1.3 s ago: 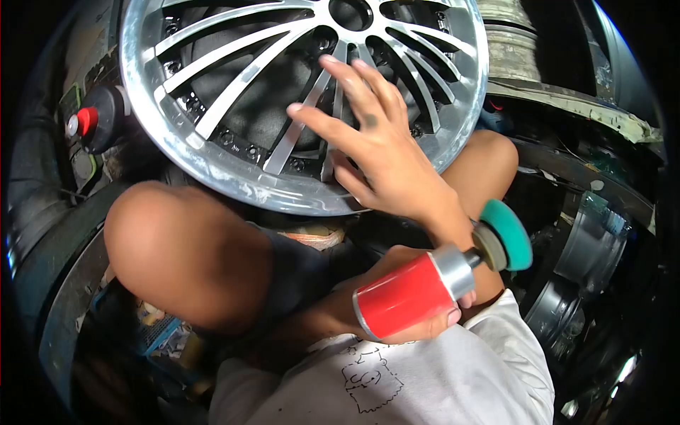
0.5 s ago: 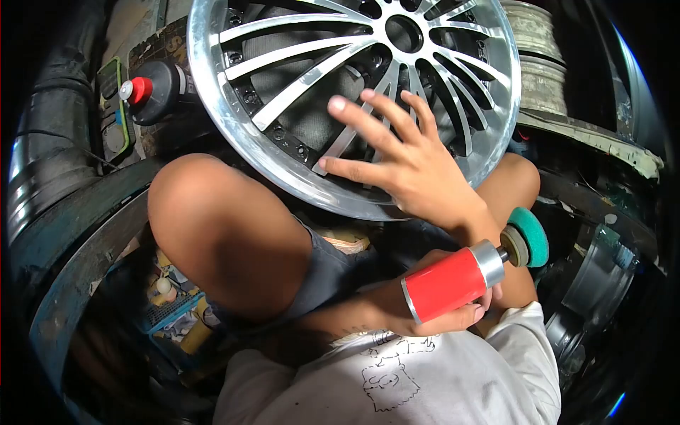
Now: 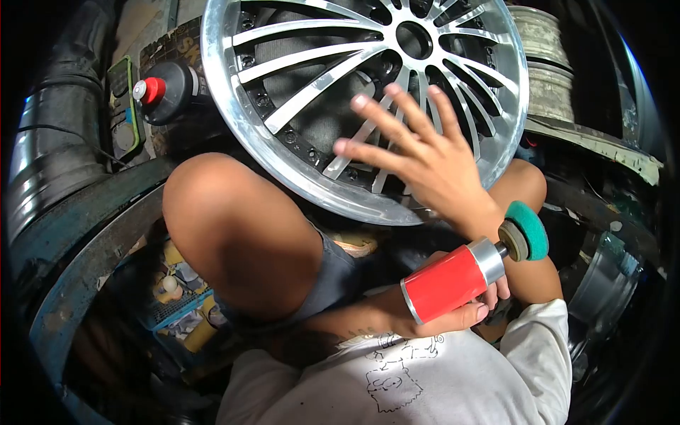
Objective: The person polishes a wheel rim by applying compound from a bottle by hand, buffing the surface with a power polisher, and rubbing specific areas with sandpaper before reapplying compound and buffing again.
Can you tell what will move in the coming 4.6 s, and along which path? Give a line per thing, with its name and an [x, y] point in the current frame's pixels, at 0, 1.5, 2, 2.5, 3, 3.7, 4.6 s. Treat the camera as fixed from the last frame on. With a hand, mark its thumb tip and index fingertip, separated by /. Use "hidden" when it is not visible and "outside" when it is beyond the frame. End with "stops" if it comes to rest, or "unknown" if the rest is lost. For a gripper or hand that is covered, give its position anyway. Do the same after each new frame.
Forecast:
red power polisher with green pad: [465, 274] [418, 202] [398, 190] [358, 196] [358, 195] [359, 194] [366, 192]
left hand: [487, 316]/[478, 314] [467, 256]/[448, 190] [445, 242]/[434, 191] [419, 213]/[407, 177] [420, 212]/[405, 176] [415, 209]/[405, 174] [419, 229]/[409, 183]
right hand: [403, 151]/[341, 140] [424, 247]/[436, 191] [411, 262]/[413, 224] [402, 245]/[398, 212] [404, 240]/[398, 207] [396, 242]/[400, 209] [399, 251]/[401, 218]

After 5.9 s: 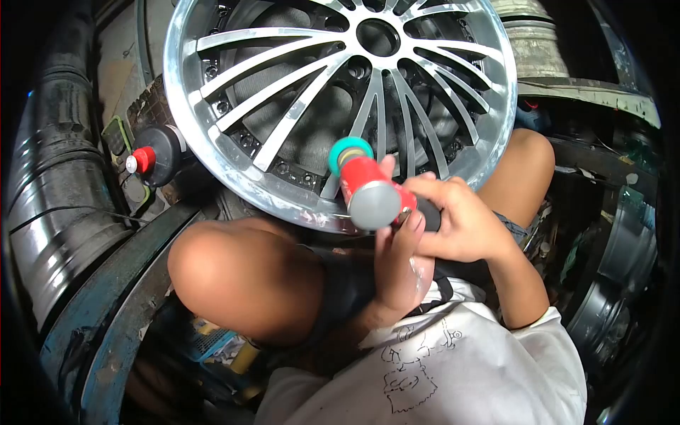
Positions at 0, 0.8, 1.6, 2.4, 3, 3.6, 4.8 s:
red power polisher with green pad: [368, 185] [392, 141] [344, 217] [397, 152] [413, 160] [472, 253] [459, 237]
left hand: [418, 218]/[390, 163] [424, 211]/[410, 147] [393, 258]/[381, 175] [437, 215]/[417, 146] [469, 249]/[439, 171] [486, 286]/[483, 261] [471, 279]/[468, 247]
right hand: [408, 242]/[403, 209] [414, 207]/[400, 184] [394, 260]/[382, 216] [422, 221]/[414, 186] [440, 231]/[426, 188] [501, 188]/[491, 164] [459, 202]/[456, 152]

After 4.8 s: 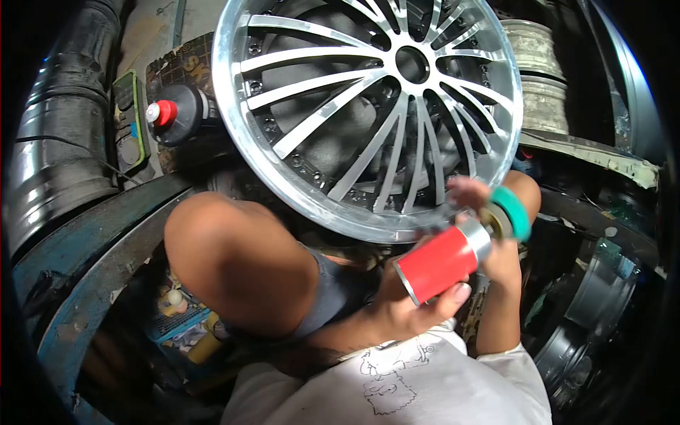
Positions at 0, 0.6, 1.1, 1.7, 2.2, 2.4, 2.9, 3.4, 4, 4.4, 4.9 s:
red power polisher with green pad: [455, 253] [403, 221] [351, 215] [373, 198] [357, 209] [412, 181] [451, 254] [470, 296] [438, 269] [433, 221] [373, 211]
left hand: [461, 292]/[462, 262] [430, 281]/[397, 221] [269, 232]/[255, 198] [293, 231]/[272, 187] [400, 240]/[365, 175] [452, 260]/[411, 181] [467, 283]/[468, 239] [469, 313]/[480, 281] [446, 297]/[453, 250] [459, 271]/[452, 216] [420, 236]/[397, 187]
right hand: [455, 225]/[459, 181] [416, 279]/[414, 245] [396, 264]/[397, 230] [405, 250]/[406, 221] [400, 251]/[396, 218] [421, 232]/[414, 209] [476, 261]/[470, 229] [342, 192]/[342, 120] [445, 229]/[459, 161] [430, 262]/[444, 223] [412, 232]/[401, 201]

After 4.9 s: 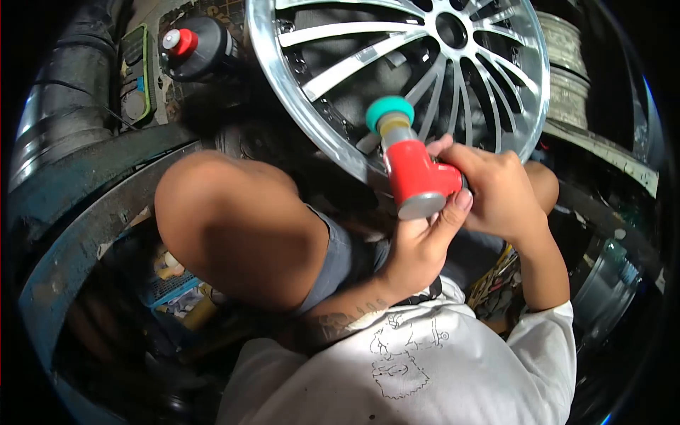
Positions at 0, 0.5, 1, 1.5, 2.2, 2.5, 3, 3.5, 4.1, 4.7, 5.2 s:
red power polisher with green pad: [409, 165] [390, 170] [449, 150] [517, 209] [554, 194] [550, 182] [500, 162] [466, 175] [477, 197] [413, 203] [393, 187]
left hand: [461, 196]/[436, 143] [452, 180]/[426, 137] [488, 206]/[467, 134] [490, 252]/[493, 219] [489, 174]/[461, 127] [498, 189]/[469, 123] [494, 222]/[473, 139] [485, 247]/[487, 170] [507, 244]/[501, 204] [472, 231]/[456, 182] [434, 204]/[424, 158]
right hand: [447, 193]/[439, 158] [443, 178]/[438, 148] [465, 188]/[461, 138] [495, 250]/[501, 211] [531, 220]/[531, 191] [530, 210]/[528, 181] [496, 220]/[491, 170] [454, 226]/[470, 180] [468, 233]/[479, 203] [433, 230]/[437, 199] [418, 228]/[423, 182]

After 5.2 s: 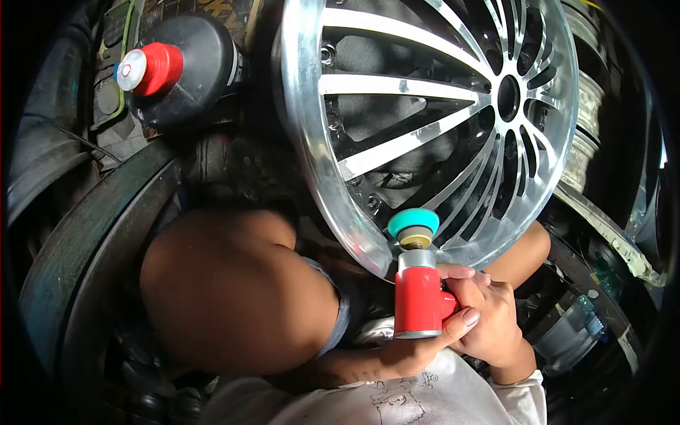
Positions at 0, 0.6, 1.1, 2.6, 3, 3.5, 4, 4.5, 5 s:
red power polisher with green pad: [419, 287] [436, 288] [437, 289] [451, 293] [461, 293] [455, 277] [464, 259] [460, 254] [484, 246]
left hand: [463, 332]/[459, 271] [490, 324]/[483, 267] [496, 327]/[477, 249] [501, 338]/[503, 261] [500, 344]/[494, 263] [489, 323]/[480, 269] [496, 321]/[485, 254] [501, 320]/[488, 250] [495, 324]/[498, 272]
right hand: [431, 318]/[447, 281] [450, 318]/[464, 283] [451, 317]/[463, 277] [464, 325]/[484, 288] [463, 323]/[484, 280] [446, 315]/[467, 279] [457, 301]/[471, 263] [453, 301]/[467, 261] [472, 295]/[482, 267]

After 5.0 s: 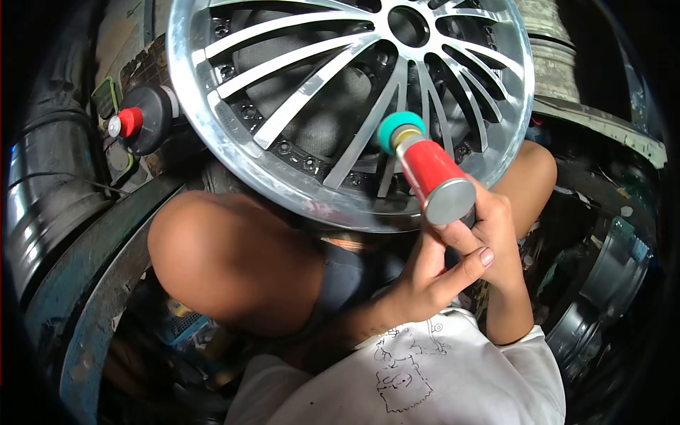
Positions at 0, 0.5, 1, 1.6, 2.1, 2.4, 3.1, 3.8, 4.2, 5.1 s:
red power polisher with green pad: [428, 168] [456, 146] [461, 229] [481, 289] [471, 278] [468, 243] [393, 174] [457, 100] [493, 278] [471, 291]
left hand: [478, 255]/[464, 194] [495, 251]/[459, 168] [493, 271]/[491, 237] [497, 318]/[492, 303] [497, 296]/[492, 245] [499, 284]/[482, 211] [452, 232]/[436, 200] [488, 220]/[446, 138] [492, 327]/[491, 313] [323, 99]/[294, 101]
right hand: [430, 224]/[438, 193] [458, 198]/[456, 178] [484, 283]/[488, 240] [349, 144]/[387, 34] [428, 173]/[458, 82] [471, 282]/[470, 224] [417, 243]/[404, 204] [457, 168]/[445, 159] [476, 298]/[494, 277] [483, 133]/[485, 119]

